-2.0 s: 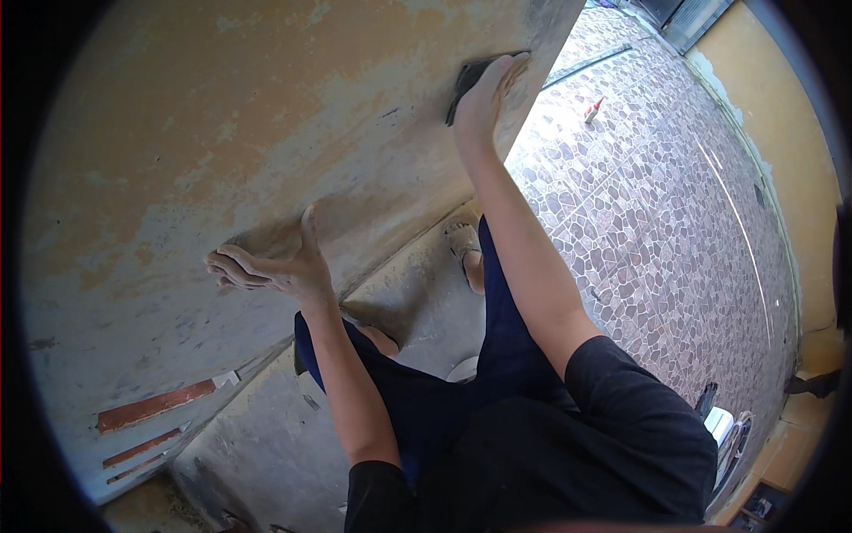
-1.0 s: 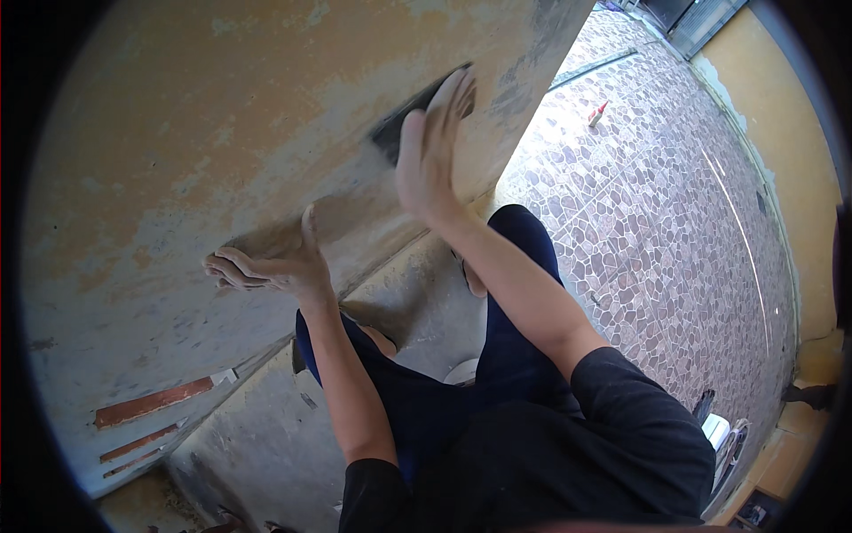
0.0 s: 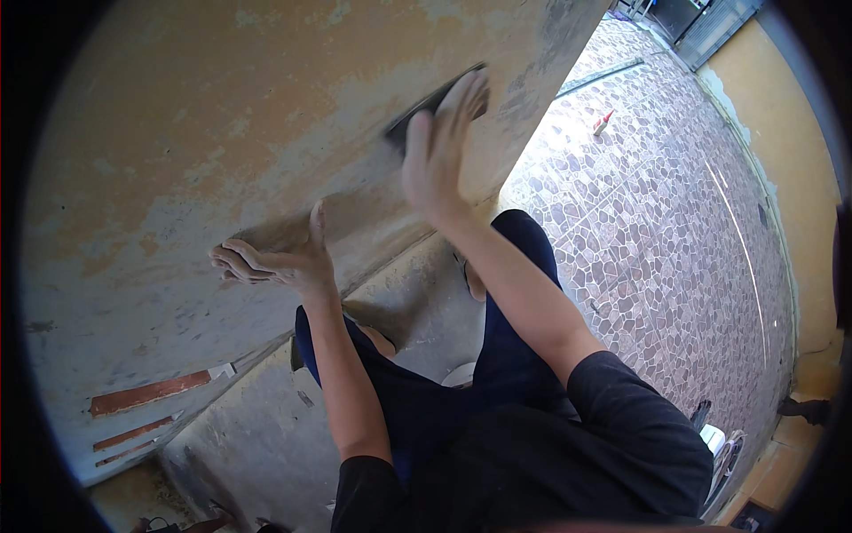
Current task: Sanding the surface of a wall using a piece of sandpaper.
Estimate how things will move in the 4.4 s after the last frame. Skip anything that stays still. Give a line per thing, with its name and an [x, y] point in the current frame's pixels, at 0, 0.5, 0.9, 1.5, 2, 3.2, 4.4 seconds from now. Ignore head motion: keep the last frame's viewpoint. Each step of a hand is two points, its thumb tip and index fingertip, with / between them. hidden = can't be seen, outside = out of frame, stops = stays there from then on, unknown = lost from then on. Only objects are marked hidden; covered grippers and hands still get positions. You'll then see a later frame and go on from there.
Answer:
dark gray sandpaper sheet: [435, 111] [421, 112] [444, 102] [403, 140] [425, 111] [443, 88] [480, 32]
left hand: [319, 204]/[227, 242] [320, 204]/[225, 245] [320, 205]/[226, 245] [323, 203]/[227, 242] [324, 202]/[226, 244] [284, 220]/[227, 239] [282, 227]/[234, 238]
right hand: [427, 111]/[477, 72] [417, 101]/[472, 60] [432, 103]/[477, 63] [395, 142]/[444, 92] [419, 107]/[470, 65] [411, 97]/[465, 53] [453, 16]/[512, 0]

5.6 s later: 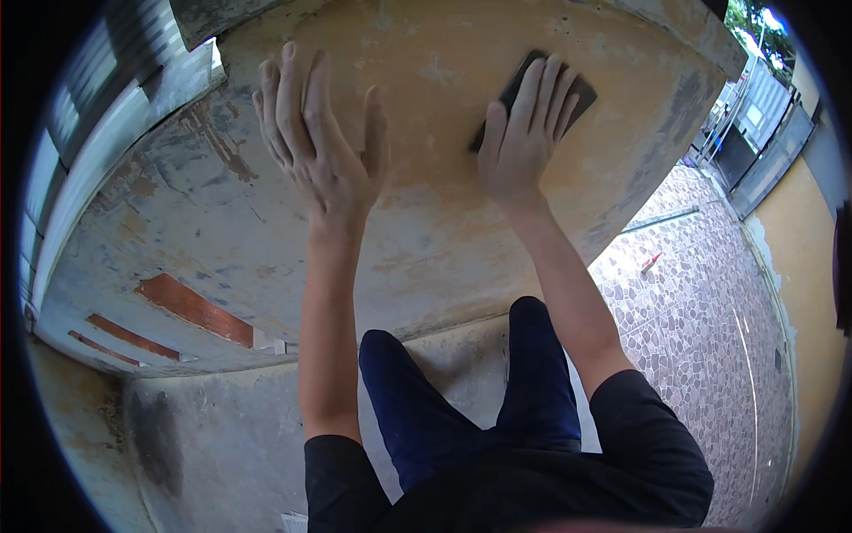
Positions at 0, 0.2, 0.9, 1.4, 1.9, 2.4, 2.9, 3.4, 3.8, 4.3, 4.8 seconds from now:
dark gray sandpaper sheet: [532, 103] [508, 194] [596, 125] [573, 137] [552, 113] [584, 97] [604, 152] [641, 101] [536, 83] [508, 95] [605, 90]
left hand: [374, 98]/[317, 64] [380, 86]/[331, 47] [392, 98]/[336, 52] unknown
right hand: [489, 104]/[541, 63] [470, 202]/[495, 163] [568, 122]/[603, 98] [539, 130]/[575, 97] [539, 104]/[564, 68] [564, 90]/[625, 80] [588, 159]/[610, 134] [613, 97]/[643, 81] [488, 108]/[505, 63] [470, 126]/[473, 85] [543, 97]/[557, 63]

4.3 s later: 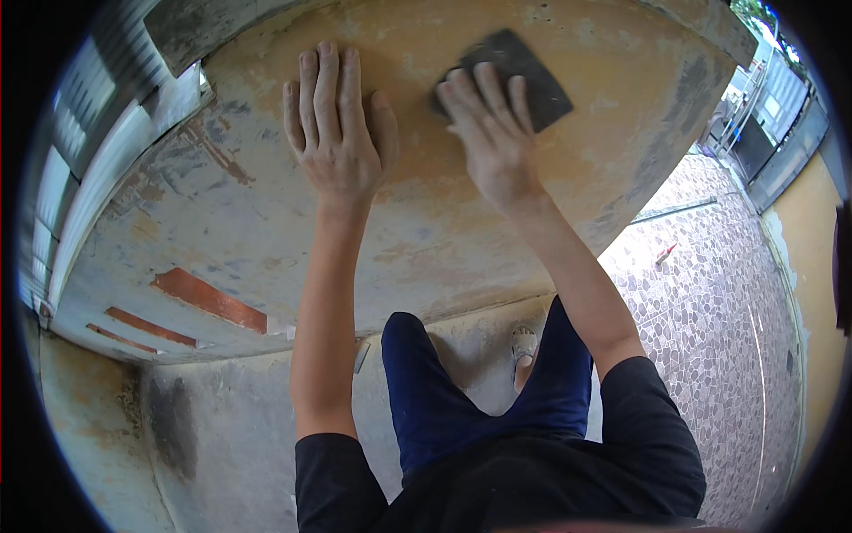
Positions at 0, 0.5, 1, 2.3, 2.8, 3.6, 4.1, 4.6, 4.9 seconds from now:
dark gray sandpaper sheet: [506, 84] [608, 77] [657, 88] [585, 79] [568, 85] [532, 89] [553, 87] [637, 95] [521, 87]
left hand: [381, 89]/[352, 50] [368, 89]/[348, 51] [367, 88]/[352, 49] [336, 91]/[299, 53] [325, 94]/[295, 55] [335, 91]/[303, 54] stops
right hand: [469, 117]/[468, 76] [544, 85]/[555, 50] [606, 67]/[624, 41] [542, 97]/[548, 62] [524, 110]/[529, 75] [510, 107]/[512, 73] [522, 115]/[515, 84] [576, 110]/[581, 79] [489, 115]/[485, 79]

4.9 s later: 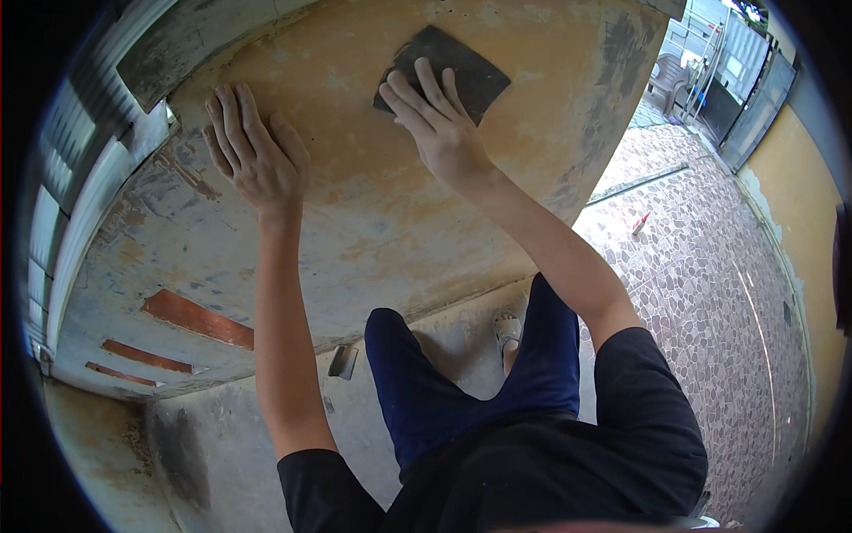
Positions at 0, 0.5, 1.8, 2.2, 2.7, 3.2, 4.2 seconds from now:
dark gray sandpaper sheet: [442, 80] [418, 94] [466, 49] [561, 49] [562, 48] [569, 54] [521, 107]
right hand: [417, 111]/[406, 79] [400, 123]/[380, 93] [465, 94]/[438, 54] [556, 88]/[548, 30] [550, 73]/[546, 21] [554, 74]/[543, 29] [542, 86]/[544, 86]

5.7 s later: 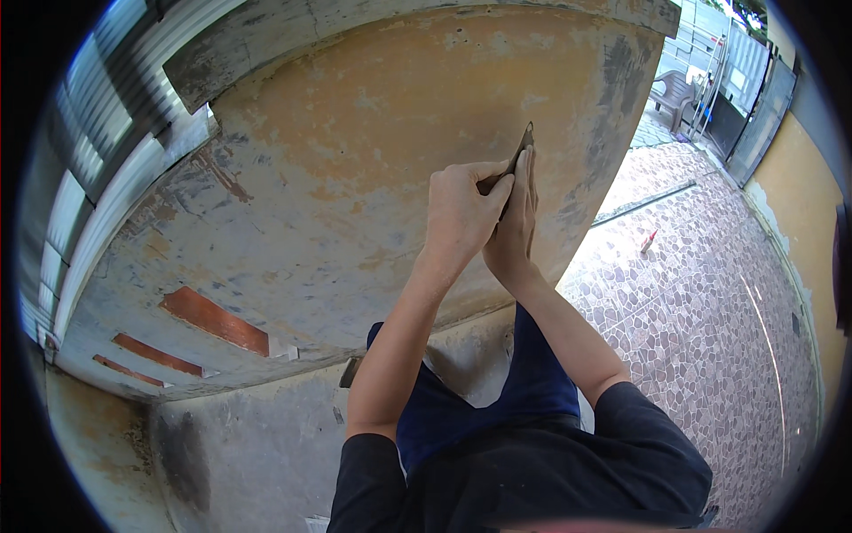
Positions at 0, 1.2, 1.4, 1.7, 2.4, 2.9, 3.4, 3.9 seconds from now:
dark gray sandpaper sheet: [515, 163] [577, 83] [515, 80] [564, 73] [493, 77] [505, 68] [510, 69] [487, 88]
left hand: [507, 179]/[506, 167] [324, 140]/[291, 114] [322, 139]/[290, 113] unknown
right hand: [480, 195]/[525, 154] [539, 79]/[570, 64] [471, 87]/[507, 61] [520, 83]/[544, 60] [468, 94]/[483, 64] [466, 89]/[483, 61] [479, 91]/[492, 62] [473, 122]/[472, 91]

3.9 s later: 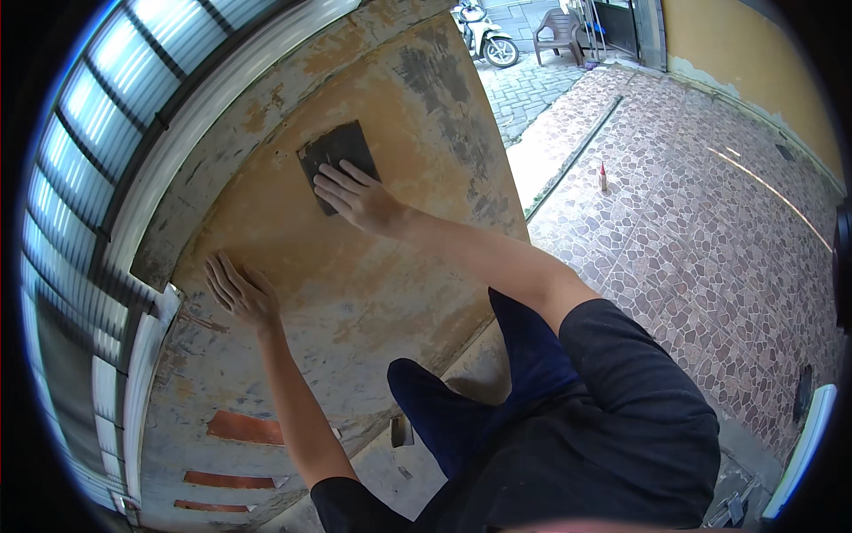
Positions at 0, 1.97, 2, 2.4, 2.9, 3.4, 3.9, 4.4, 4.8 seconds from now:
dark gray sandpaper sheet: [338, 165] [366, 116] [346, 131] [421, 85] [420, 87] [417, 88] [317, 171] [319, 195] [322, 177]
left hand: [242, 265]/[218, 252] [250, 264]/[224, 250] [250, 264]/[224, 251] [250, 262]/[225, 249] [250, 262]/[226, 249] [251, 264]/[227, 250] [296, 227]/[300, 226] [288, 205]/[295, 203] [275, 216]/[274, 218]
right hand: [345, 195]/[328, 175] [343, 136]/[349, 106] [324, 159]/[324, 129] [383, 92]/[396, 73] [383, 94]/[395, 77] [385, 99]/[398, 85] [300, 206]/[297, 171] [343, 211]/[299, 195] [343, 164]/[299, 170]

